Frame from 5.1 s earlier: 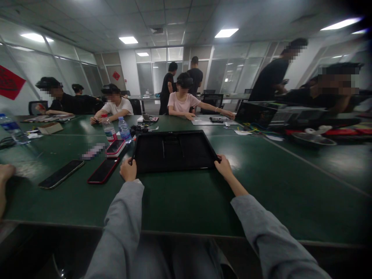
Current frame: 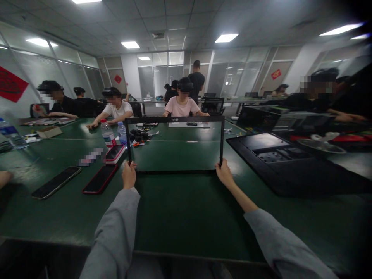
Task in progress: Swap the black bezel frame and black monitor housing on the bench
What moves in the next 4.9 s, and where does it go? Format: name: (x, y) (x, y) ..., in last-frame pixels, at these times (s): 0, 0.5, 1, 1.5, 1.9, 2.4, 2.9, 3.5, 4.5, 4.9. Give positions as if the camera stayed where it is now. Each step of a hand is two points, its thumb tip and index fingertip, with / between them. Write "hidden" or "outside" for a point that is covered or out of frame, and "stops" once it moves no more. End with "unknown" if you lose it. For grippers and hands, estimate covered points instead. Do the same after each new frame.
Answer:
black rectangular bezel frame: (176, 145) (172, 145) (171, 152) (172, 156) (172, 159) (172, 160) (172, 159) (173, 157) (179, 140) (178, 143)
left hand: (132, 162)/(133, 163) (131, 163)/(132, 163) (131, 163)/(133, 166) (134, 166)/(133, 168) (134, 168)/(132, 169) (134, 170)/(132, 168) (134, 169)/(132, 167) (133, 167)/(132, 164) (134, 160)/(129, 155) (135, 163)/(130, 158)
right hand: (216, 164)/(218, 158) (215, 163)/(214, 158) (213, 163)/(211, 160) (215, 164)/(212, 162) (215, 165)/(213, 163) (215, 166)/(213, 163) (214, 167)/(214, 163) (214, 165)/(213, 161) (223, 157)/(226, 152) (219, 158)/(222, 154)

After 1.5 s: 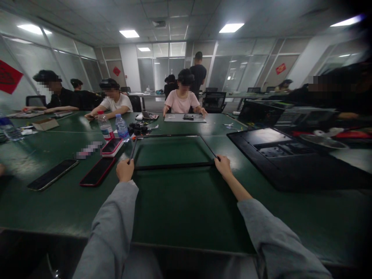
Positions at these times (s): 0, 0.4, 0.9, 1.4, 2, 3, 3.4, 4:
black rectangular bezel frame: (172, 150) (172, 152) (172, 154) (172, 153) (172, 150) (180, 133) (178, 136) (178, 138)
left hand: (133, 160)/(132, 161) (133, 161)/(131, 162) (133, 163)/(131, 162) (133, 162)/(131, 161) (132, 160)/(130, 157) (133, 153)/(128, 147) (133, 156)/(129, 151) (134, 157)/(130, 152)
right hand: (216, 158)/(213, 156) (215, 159)/(213, 157) (215, 161)/(213, 157) (215, 161)/(214, 157) (215, 160)/(214, 156) (224, 151)/(227, 146) (220, 152)/(223, 148) (220, 154)/(223, 151)

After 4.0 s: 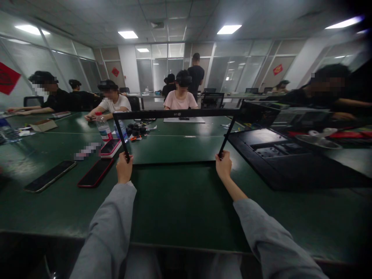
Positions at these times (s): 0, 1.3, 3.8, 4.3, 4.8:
black rectangular bezel frame: (175, 139) (171, 153) (166, 128) (176, 141) (175, 149)
black monitor housing: (279, 152) (279, 152) (192, 149) (174, 153) (174, 153)
left hand: (132, 158)/(128, 153) (131, 162)/(131, 160) (138, 159)/(136, 158) (143, 164)/(140, 160) (143, 168)/(141, 164)
right hand: (217, 154)/(220, 152) (211, 159)/(211, 158) (223, 165)/(230, 155) (229, 150)/(222, 153) unknown

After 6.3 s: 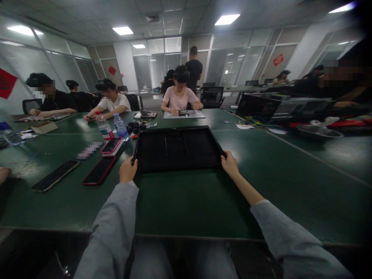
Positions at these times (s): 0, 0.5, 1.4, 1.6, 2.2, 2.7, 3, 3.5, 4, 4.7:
left hand: (136, 160)/(134, 156) (135, 159)/(134, 156) (136, 161)/(133, 158) (136, 159)/(134, 159) (132, 157)/(129, 158) (161, 161)/(160, 154) (161, 159)/(157, 152) (159, 158)/(159, 156) (159, 161)/(160, 158) (140, 159)/(135, 152)
right hand: (222, 156)/(221, 151) (222, 156)/(221, 151) (221, 156)/(221, 151) (221, 156)/(221, 152) (219, 154)/(218, 149) (182, 161)/(179, 154) (178, 158)/(175, 152) (178, 158)/(175, 153) (178, 158)/(176, 153) (191, 163)/(188, 157)

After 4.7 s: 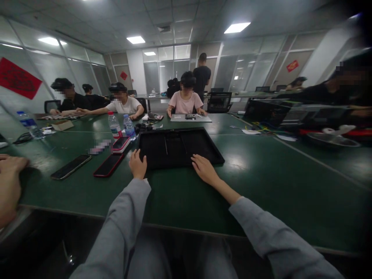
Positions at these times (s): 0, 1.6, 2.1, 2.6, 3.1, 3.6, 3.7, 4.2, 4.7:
black rectangular bezel frame: (179, 146) (240, 146) (233, 140) (225, 132) (216, 124) (188, 137) (188, 138) (178, 141) (178, 150)
black monitor housing: (179, 147) (240, 146) (256, 146) (277, 145) stops
left hand: (145, 157)/(141, 150) (141, 150)/(140, 151) (142, 152)/(142, 152) (142, 154)/(142, 153) (141, 151)/(142, 150) (145, 149)/(142, 147) (144, 149)/(144, 149) (142, 153)/(141, 153) (142, 156)/(141, 155)
right hand: (193, 163)/(190, 158) (272, 164)/(287, 162) unknown

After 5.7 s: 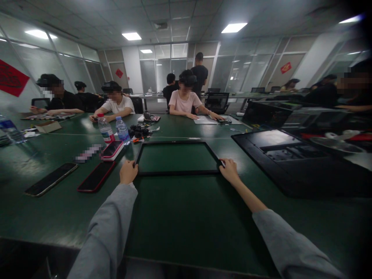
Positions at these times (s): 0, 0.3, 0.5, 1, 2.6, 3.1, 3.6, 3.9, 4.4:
black rectangular bezel frame: (177, 157) (177, 157) (178, 154) (178, 147) (180, 157) (184, 147) (181, 137) (181, 136) (177, 147)
black monitor housing: (288, 155) (288, 155) (288, 155) (288, 155) (288, 155) (264, 154) (220, 153) (173, 157) (173, 157)
left hand: (137, 164)/(136, 162) (137, 163)/(136, 162) (136, 161)/(135, 157) (134, 157)/(131, 151) (153, 175)/(149, 172) (151, 169)/(148, 167) (148, 165)/(145, 163) (147, 164)/(143, 163) (151, 170)/(147, 167)

